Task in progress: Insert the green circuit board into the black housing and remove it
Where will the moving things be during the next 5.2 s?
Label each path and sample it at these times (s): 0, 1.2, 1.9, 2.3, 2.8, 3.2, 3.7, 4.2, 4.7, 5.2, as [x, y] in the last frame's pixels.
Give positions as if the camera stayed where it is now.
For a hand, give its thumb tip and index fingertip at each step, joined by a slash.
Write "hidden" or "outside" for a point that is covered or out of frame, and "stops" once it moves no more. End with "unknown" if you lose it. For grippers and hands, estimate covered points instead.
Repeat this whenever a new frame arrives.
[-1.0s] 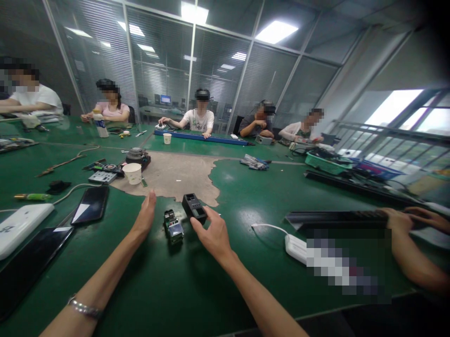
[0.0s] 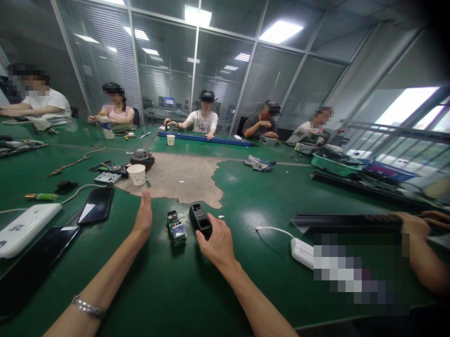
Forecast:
black plastic housing: [200, 220] [178, 228] [181, 226] [201, 208] [204, 224] [205, 223] [204, 223] [195, 211] [178, 221] [178, 227]
left hand: [145, 195]/[149, 188] [140, 194]/[161, 187] [152, 199]/[160, 192] [154, 200]/[162, 192] [155, 201]/[163, 194] [152, 201]/[162, 193] [148, 199]/[163, 192] [149, 198]/[164, 192] [152, 198]/[165, 193] [155, 200]/[164, 193]
right hand: [201, 231]/[208, 214] [172, 247]/[184, 217] [176, 239]/[186, 219] [200, 221]/[206, 206] [203, 234]/[210, 218] [203, 236]/[215, 213] [204, 233]/[208, 218] [199, 220]/[199, 209] [176, 234]/[184, 214] [173, 246]/[188, 215]

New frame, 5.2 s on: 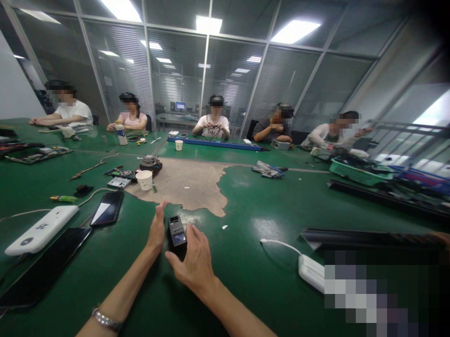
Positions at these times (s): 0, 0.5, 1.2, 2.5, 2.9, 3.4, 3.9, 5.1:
black plastic housing: [177, 236] [180, 221] [204, 229] [185, 223] [176, 234] [176, 234] [190, 218] [201, 229]
right hand: [171, 254]/[187, 224] [180, 234]/[186, 219] [204, 240]/[209, 225] [184, 234]/[190, 219] [172, 247]/[182, 230] [172, 252]/[185, 226] [190, 230]/[194, 216] [198, 239]/[205, 224]

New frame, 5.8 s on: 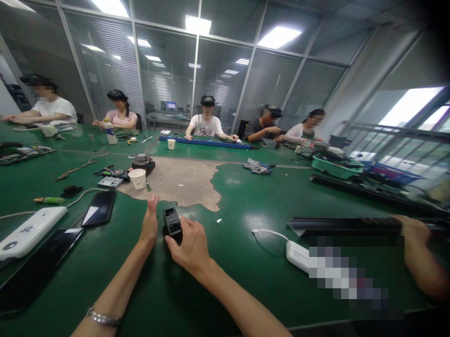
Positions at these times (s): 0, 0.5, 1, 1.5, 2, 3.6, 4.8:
black plastic housing: [173, 225] [174, 231] [189, 214] [199, 224] [198, 225] [172, 230] [197, 225]
right hand: [169, 238]/[178, 221] [169, 245]/[180, 221] [186, 224]/[190, 213] [196, 236]/[205, 217] [196, 235]/[202, 218] [168, 245]/[175, 225] [195, 235]/[205, 218]

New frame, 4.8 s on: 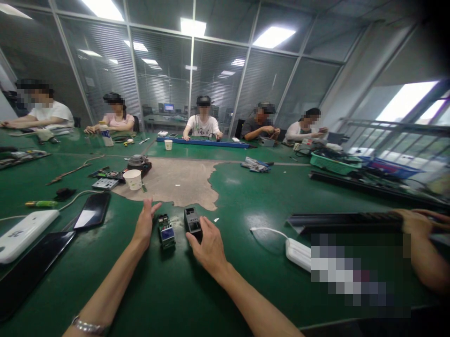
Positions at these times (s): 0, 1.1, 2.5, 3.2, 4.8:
black plastic housing: [193, 225] [169, 221] [164, 230] [192, 219] [166, 220]
right hand: [191, 235]/[201, 217] [167, 232]/[175, 215] [161, 242]/[169, 228] [191, 226]/[193, 220] [163, 231]/[171, 222]

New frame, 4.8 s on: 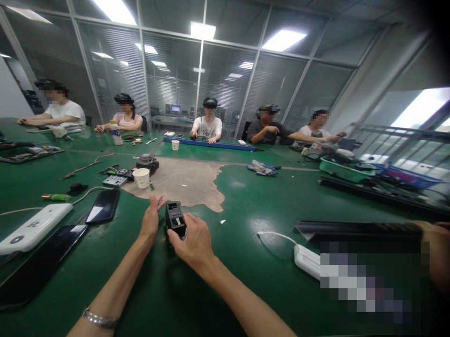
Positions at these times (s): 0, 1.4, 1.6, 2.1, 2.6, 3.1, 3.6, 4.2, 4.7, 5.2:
black plastic housing: [175, 219] [178, 217] [194, 211] [202, 225] [204, 223] [181, 218] [173, 223] [173, 228] [174, 226] [200, 216]
left hand: [150, 196]/[163, 196] [155, 197]/[161, 195] [156, 197]/[164, 196] [159, 197]/[165, 196] [166, 202]/[164, 202] [155, 196]/[163, 197] [159, 197]/[170, 200] [164, 200]/[170, 206] [154, 196]/[165, 197] [152, 196]/[162, 194]
right hand: [172, 230]/[179, 221] [175, 226]/[185, 210] [191, 220]/[200, 205] [199, 236]/[208, 219] [202, 233]/[208, 219] [176, 229]/[186, 216] [168, 234]/[180, 215] [165, 242]/[178, 223] [168, 237]/[178, 222] [199, 223]/[203, 210]

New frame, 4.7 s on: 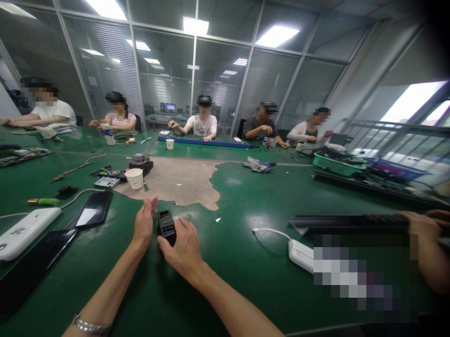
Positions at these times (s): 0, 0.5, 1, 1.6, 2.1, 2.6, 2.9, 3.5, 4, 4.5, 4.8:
black plastic housing: [167, 227] [193, 215] [196, 224] [196, 222] [165, 224] [164, 232] [166, 231] [195, 215] [196, 224] [196, 224] [189, 217]
right hand: [161, 239]/[172, 222] [192, 223]/[197, 210] [191, 238]/[205, 215] [196, 230]/[199, 223] [161, 232]/[170, 225] [159, 247]/[172, 223] [161, 242]/[171, 225] [193, 223]/[200, 210] [193, 235]/[201, 218] [192, 237]/[203, 222] [189, 229]/[192, 220]

